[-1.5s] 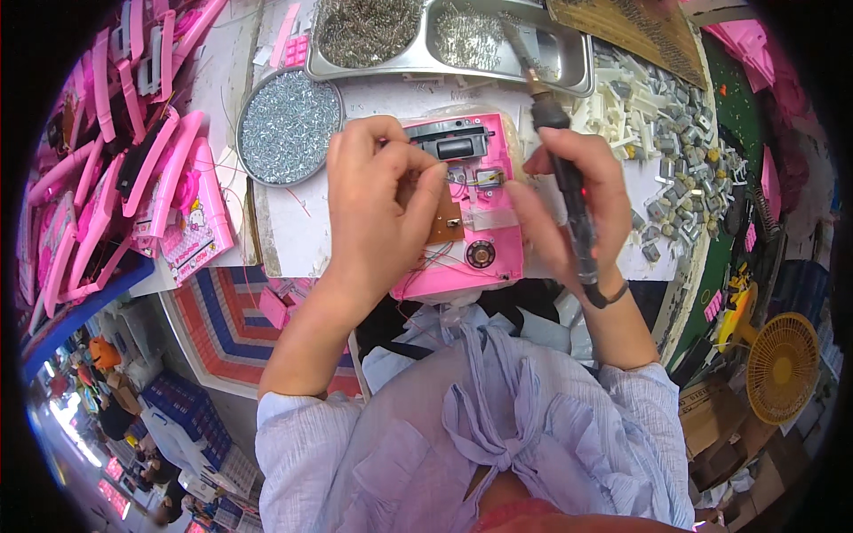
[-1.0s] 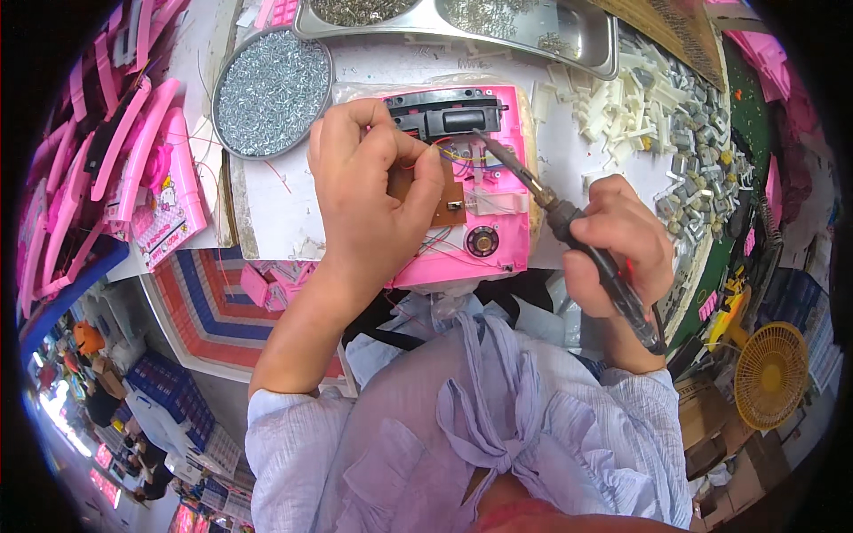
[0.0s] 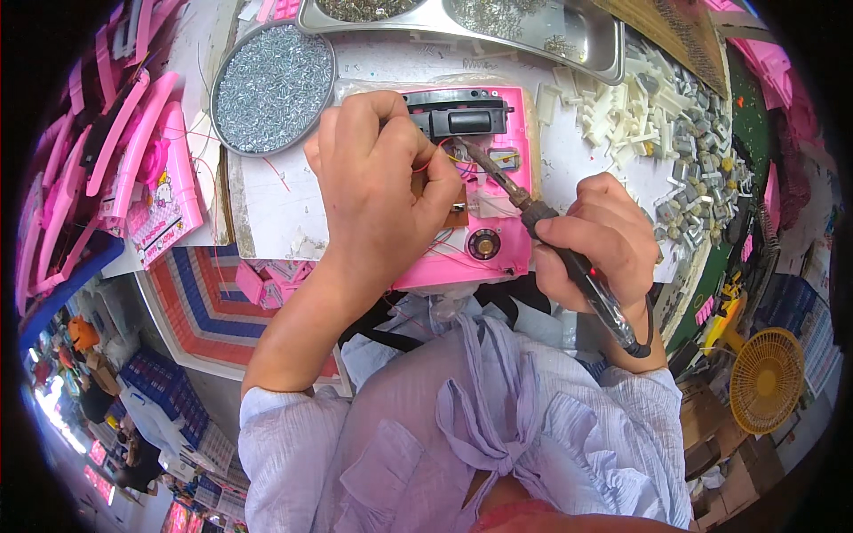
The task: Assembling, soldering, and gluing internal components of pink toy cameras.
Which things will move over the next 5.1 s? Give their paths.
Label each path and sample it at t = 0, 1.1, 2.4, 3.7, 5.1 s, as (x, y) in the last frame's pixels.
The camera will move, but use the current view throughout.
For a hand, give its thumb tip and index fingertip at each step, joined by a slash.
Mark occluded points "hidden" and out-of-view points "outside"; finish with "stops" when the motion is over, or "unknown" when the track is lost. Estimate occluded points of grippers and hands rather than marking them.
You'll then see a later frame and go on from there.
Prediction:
black soldering iron: (544, 223) (545, 228) (543, 212) (576, 228) (547, 159)
left hand: (429, 157)/(421, 157) (431, 159)/(422, 159) (436, 155)/(424, 149) (437, 152)/(426, 149) (466, 188)/(466, 179)
right hand: (535, 234)/(543, 224) (537, 242)/(536, 235) (538, 228)/(536, 214) (568, 235)/(576, 229) (518, 190)/(525, 141)

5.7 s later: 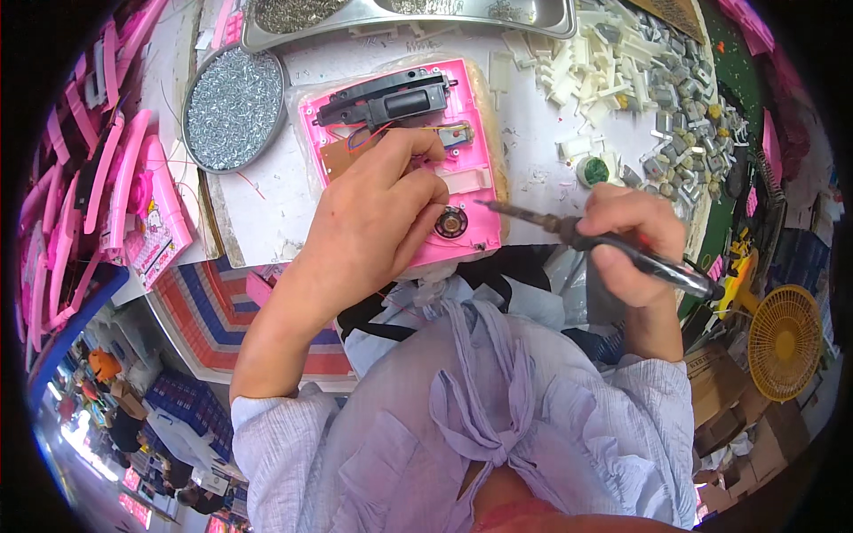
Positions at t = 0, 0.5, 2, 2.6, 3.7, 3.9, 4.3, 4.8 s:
black soldering iron: (593, 237) (559, 240) (565, 235) (661, 244) hidden hidden hidden hidden
left hand: (430, 206)/(435, 197) (430, 207)/(431, 194) (430, 213)/(436, 197) (428, 212)/(431, 199) (398, 233)/(418, 205) (408, 231)/(429, 199) (417, 234)/(436, 200) (404, 237)/(421, 206)
right hand: (592, 257)/(584, 224) (557, 252)/(543, 230) (559, 247)/(551, 213) (666, 260)/(665, 222) (649, 217)/(660, 200) (462, 240)/(475, 217) (461, 231)/(475, 224) (465, 228)/(473, 217)

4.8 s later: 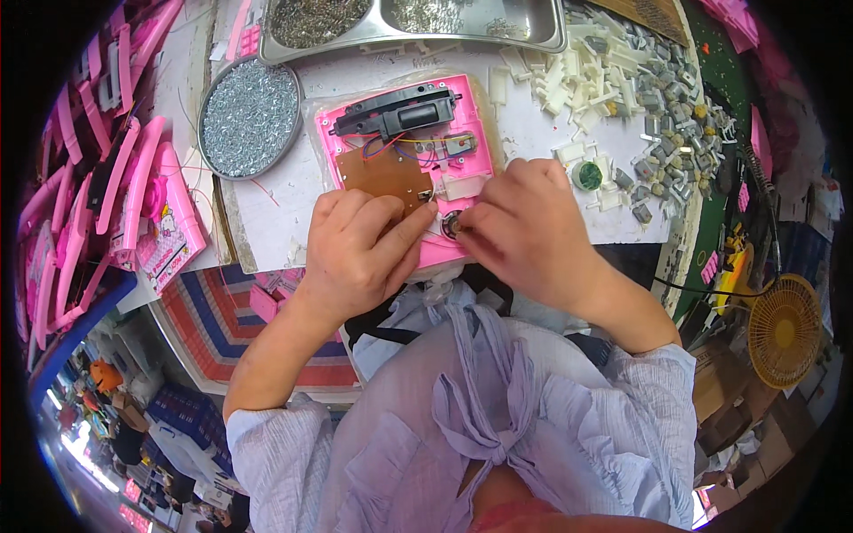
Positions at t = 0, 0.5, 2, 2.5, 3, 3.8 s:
pink plastic back cover: hidden hidden outside (712, 45) (674, 19) (380, 47)
left hand: (413, 242)/(429, 211) (426, 180)/(445, 147) (431, 123)/(446, 101) (435, 116)/(450, 87) (374, 181)/(375, 146) (296, 77)/(322, 33)
right hand: (470, 231)/(477, 220) (466, 141)/(492, 139) unknown

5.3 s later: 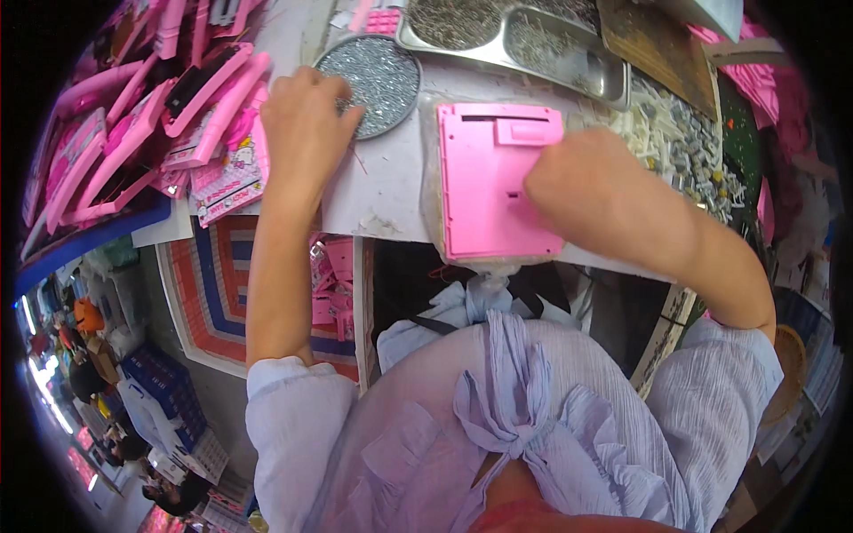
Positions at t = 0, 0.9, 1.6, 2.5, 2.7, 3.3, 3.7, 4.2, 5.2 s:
left hand: (357, 104)/(348, 96) (440, 142)/(431, 144) (367, 100)/(361, 101) (545, 184)/(541, 178) (543, 187)/(538, 179) (545, 233)/(537, 225) (406, 111)/(382, 92) (343, 93)/(326, 83) (344, 93)/(335, 90)
right hand: (541, 193)/(530, 173) (472, 42)/(475, 41) (554, 119)/(550, 113) (550, 117)/(546, 100) (572, 114)/(570, 97) (556, 70)/(551, 62) (689, 50)/(684, 39) (561, 230)/(555, 216) (601, 204)/(607, 178)

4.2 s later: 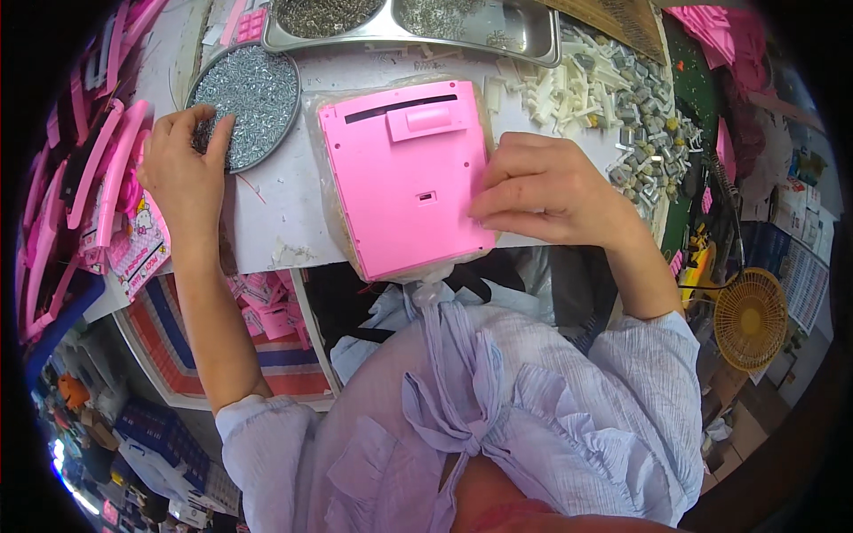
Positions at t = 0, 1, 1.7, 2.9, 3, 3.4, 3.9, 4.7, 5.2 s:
dark grey electric screwdriver: hidden hidden hidden (692, 206) (687, 220) (717, 350) (621, 380) (660, 244) (634, 58)
left hand: (226, 119)/(207, 113) (227, 117)/(218, 117) (420, 191)/(412, 181) (503, 248)/(487, 251) (505, 246)/(491, 248) (406, 205)/(392, 199) (429, 208)/(423, 194) (428, 220)/(433, 196) (435, 222)/(427, 204)
right hand: (489, 220)/(479, 209) (533, 183)/(536, 152) (662, 44)/outside (772, 245)/(777, 171) (764, 251)/(771, 186) (652, 363)/(651, 292) (525, 348)/(547, 322) (512, 255)/(541, 207) (462, 58)/(509, 52)

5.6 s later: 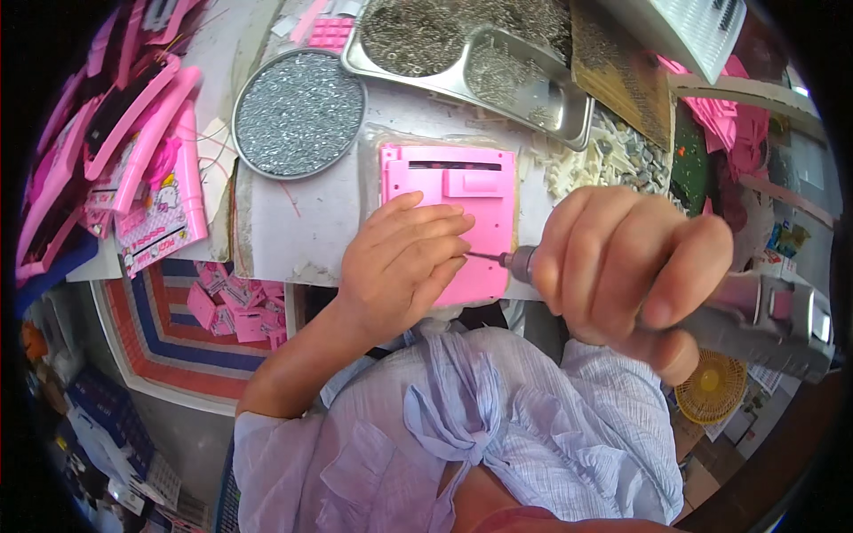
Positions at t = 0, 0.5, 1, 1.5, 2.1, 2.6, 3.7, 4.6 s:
dark grey electric screwdriver: (700, 306) (647, 248) (567, 139) (562, 162) (551, 341) (523, 391) (542, 450) (624, 397)
left hand: (455, 257)/(461, 244) (369, 183)/(354, 158) (311, 113)/(296, 120) (367, 196)/(348, 190) (384, 233)/(376, 222) (309, 121)/(307, 119) (394, 296)/(393, 287) (385, 280)/(414, 252)
right hand: (669, 386)/(666, 310) (577, 257)/(554, 184) (364, 133)/(404, 123) (370, 187)/(414, 158) (464, 345)/(461, 250) (374, 346)/(395, 333) (466, 466)/(478, 375) (526, 401)/(532, 359)

